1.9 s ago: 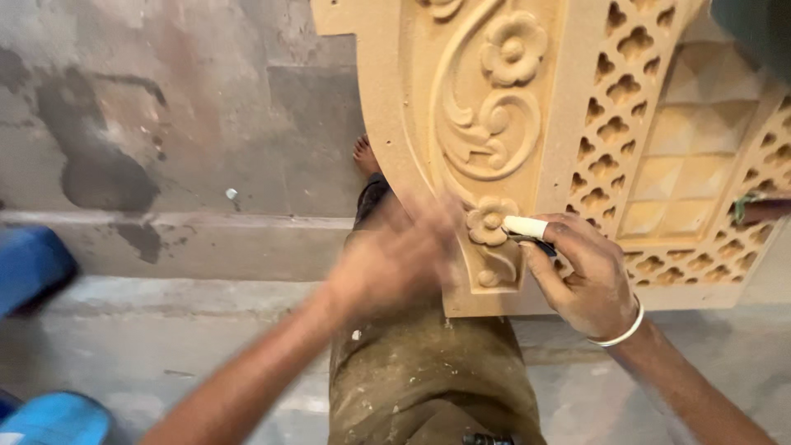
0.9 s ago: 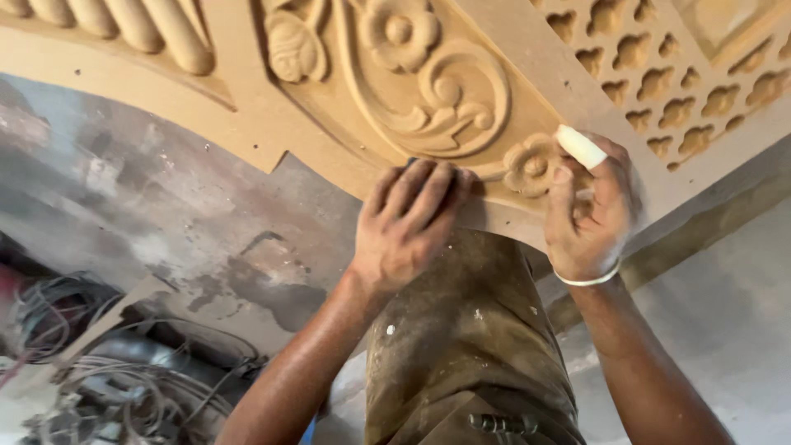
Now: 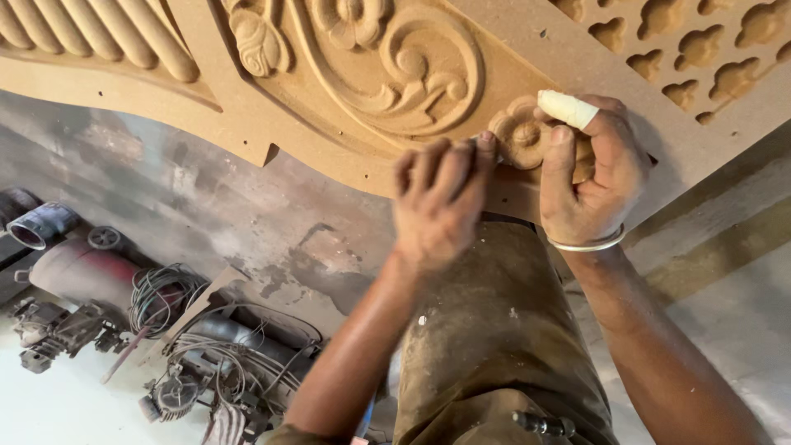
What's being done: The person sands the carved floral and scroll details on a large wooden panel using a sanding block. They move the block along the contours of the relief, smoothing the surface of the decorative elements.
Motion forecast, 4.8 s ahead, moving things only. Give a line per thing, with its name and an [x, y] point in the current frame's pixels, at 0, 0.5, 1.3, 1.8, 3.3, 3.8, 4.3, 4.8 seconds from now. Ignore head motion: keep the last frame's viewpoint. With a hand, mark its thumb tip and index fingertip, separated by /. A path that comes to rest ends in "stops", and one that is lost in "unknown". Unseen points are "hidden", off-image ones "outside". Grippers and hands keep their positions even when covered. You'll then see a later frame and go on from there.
small dark folded sandpaper block: hidden hidden [592, 162] [565, 159] [614, 147] [568, 144] [571, 137] hidden
left hand: [460, 164]/[479, 133] [448, 188]/[466, 140] [575, 157]/[603, 169] [590, 144]/[618, 142] [608, 111]/[633, 152] [576, 157]/[616, 144] [555, 152]/[601, 143] [618, 152]/[658, 141]
right hand: [565, 124]/[556, 102] [593, 116]/[585, 94] [723, 181]/[741, 165] [739, 166]/[760, 145] [741, 170]/[746, 163] [734, 172]/[759, 156] [732, 173]/[748, 158] [736, 166]/[751, 153]

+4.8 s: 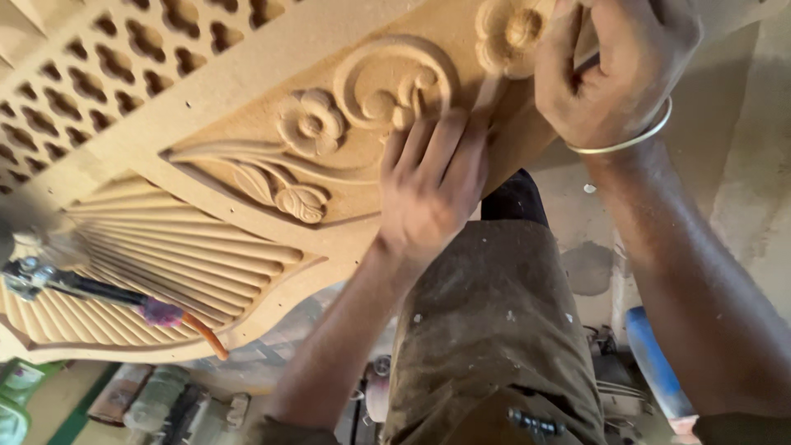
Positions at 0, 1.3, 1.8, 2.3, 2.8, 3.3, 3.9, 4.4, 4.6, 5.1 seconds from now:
small dark folded sandpaper block: hidden hidden [453, 164] hidden hidden hidden hidden [416, 164] stops
left hand: [472, 151]/[476, 123] [483, 155]/[494, 123] [476, 150]/[478, 122] [483, 167]/[489, 150] [460, 178]/[470, 150] [425, 184]/[430, 164] [402, 185]/[407, 159] [429, 151]/[432, 123] [429, 142]/[439, 119] [439, 155]/[450, 125]
right hand: [587, 15]/[575, 0] [594, 10]/outside [593, 15]/outside [589, 9]/outside outside outside outside outside outside outside

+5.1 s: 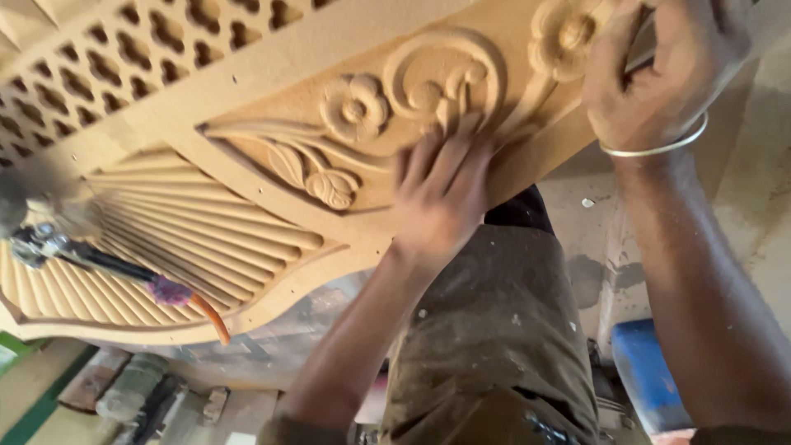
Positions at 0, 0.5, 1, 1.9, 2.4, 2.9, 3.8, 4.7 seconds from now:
small dark folded sandpaper block: [441, 172] [443, 171] [377, 227] [647, 67] hidden hidden hidden [566, 131]
left hand: [460, 167]/[475, 139] [456, 156]/[468, 133] [392, 224]/[388, 211] [508, 190]/[513, 148] [506, 181]/[477, 138] [494, 180]/[477, 133] [491, 176]/[468, 139] [489, 170]/[443, 144]
right hand: [651, 11]/outside [640, 1]/outside [580, 109]/[602, 57] [600, 120]/[598, 122] [604, 135]/[599, 132] [597, 116]/[601, 133] [585, 129]/[578, 124] [565, 127]/[557, 127]

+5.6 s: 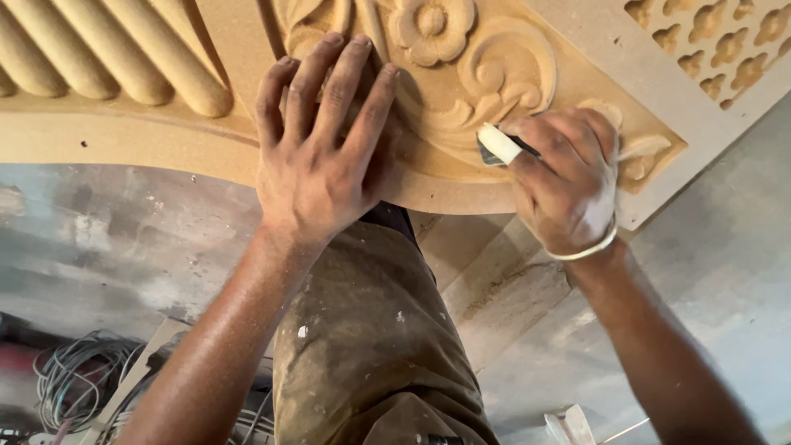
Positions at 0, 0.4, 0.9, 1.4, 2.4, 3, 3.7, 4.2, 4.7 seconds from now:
small dark folded sandpaper block: [499, 147] [484, 153] [510, 140] [511, 148] [507, 141] [569, 98] [484, 156] [598, 91] [506, 148]
left hand: [393, 126]/[388, 67] [386, 125]/[388, 62] [384, 122]/[385, 61] [386, 121]/[386, 61] [378, 118]/[381, 59] [491, 208]/[499, 139] [428, 165]/[438, 114] stops
right hand: [520, 172]/[512, 168] [477, 142]/[486, 158] [508, 144]/[498, 139] [526, 155]/[525, 154] [520, 111]/[524, 115] [563, 125]/[564, 129] [512, 137]/[512, 146] [584, 103]/[574, 107] [522, 121]/[519, 124]

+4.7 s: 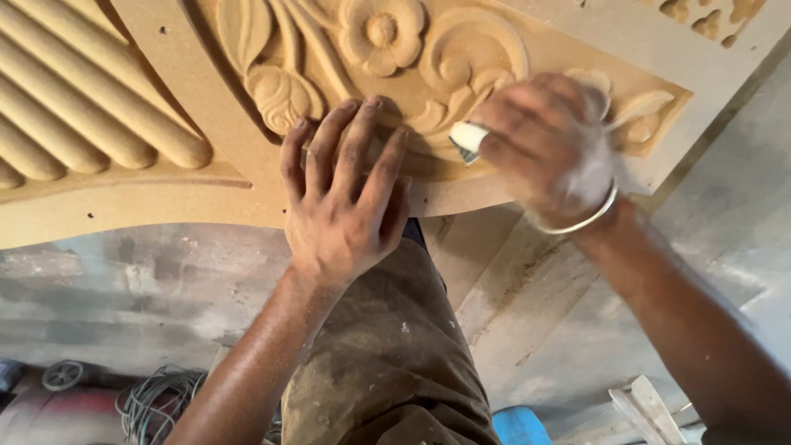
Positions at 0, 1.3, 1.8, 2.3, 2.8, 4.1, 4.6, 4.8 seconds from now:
small dark folded sandpaper block: [470, 147] [501, 163] [492, 134] [500, 131] [401, 94] hidden [380, 139] [370, 141]
left hand: [396, 176]/[396, 125] [430, 198]/[437, 141] [420, 187]/[421, 125] [441, 220]/[446, 141] [421, 254]/[414, 204] [319, 139]/[285, 77] [290, 144]/[251, 91] [293, 174]/[242, 133]
right hand: [480, 118]/[478, 121] [494, 163]/[496, 165] [487, 133]/[482, 121] [508, 181]/[509, 161] [436, 131]/[438, 108] [398, 131]/[396, 124] [359, 166]/[355, 156] [352, 176]/[358, 172]

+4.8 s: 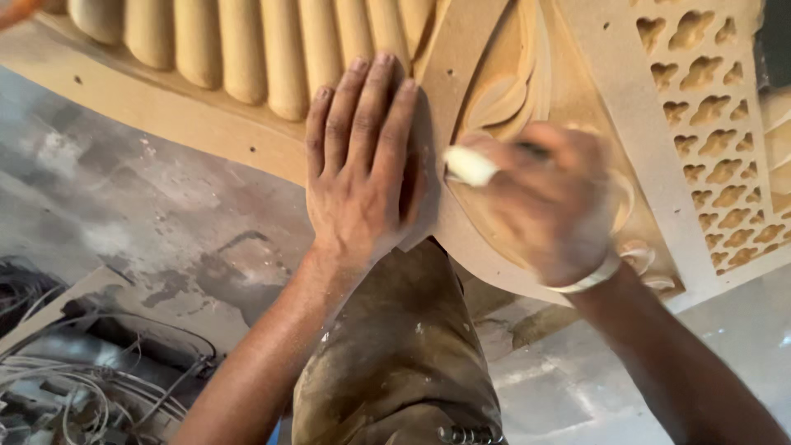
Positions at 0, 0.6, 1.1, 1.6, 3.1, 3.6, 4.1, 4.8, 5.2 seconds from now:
small dark folded sandpaper block: [501, 158] [519, 138] [487, 150] [456, 160] [478, 164] [481, 163] [483, 183] [507, 142] [473, 165]
left hand: [409, 147]/[397, 86] [446, 214]/[435, 170] [407, 149]/[386, 99] [406, 150]/[387, 96] [403, 148]/[384, 95] [400, 147]/[382, 92] [402, 144]/[387, 88] [418, 164]/[422, 108] [438, 307]/[446, 273]
right hand: [462, 177]/[472, 178] [516, 169]/[526, 151] [485, 160]/[495, 141] [451, 156]/[460, 149] [482, 164]/[491, 166] [478, 177]/[486, 164] [475, 203]/[482, 184] [489, 171]/[494, 164] [472, 181]/[473, 158]

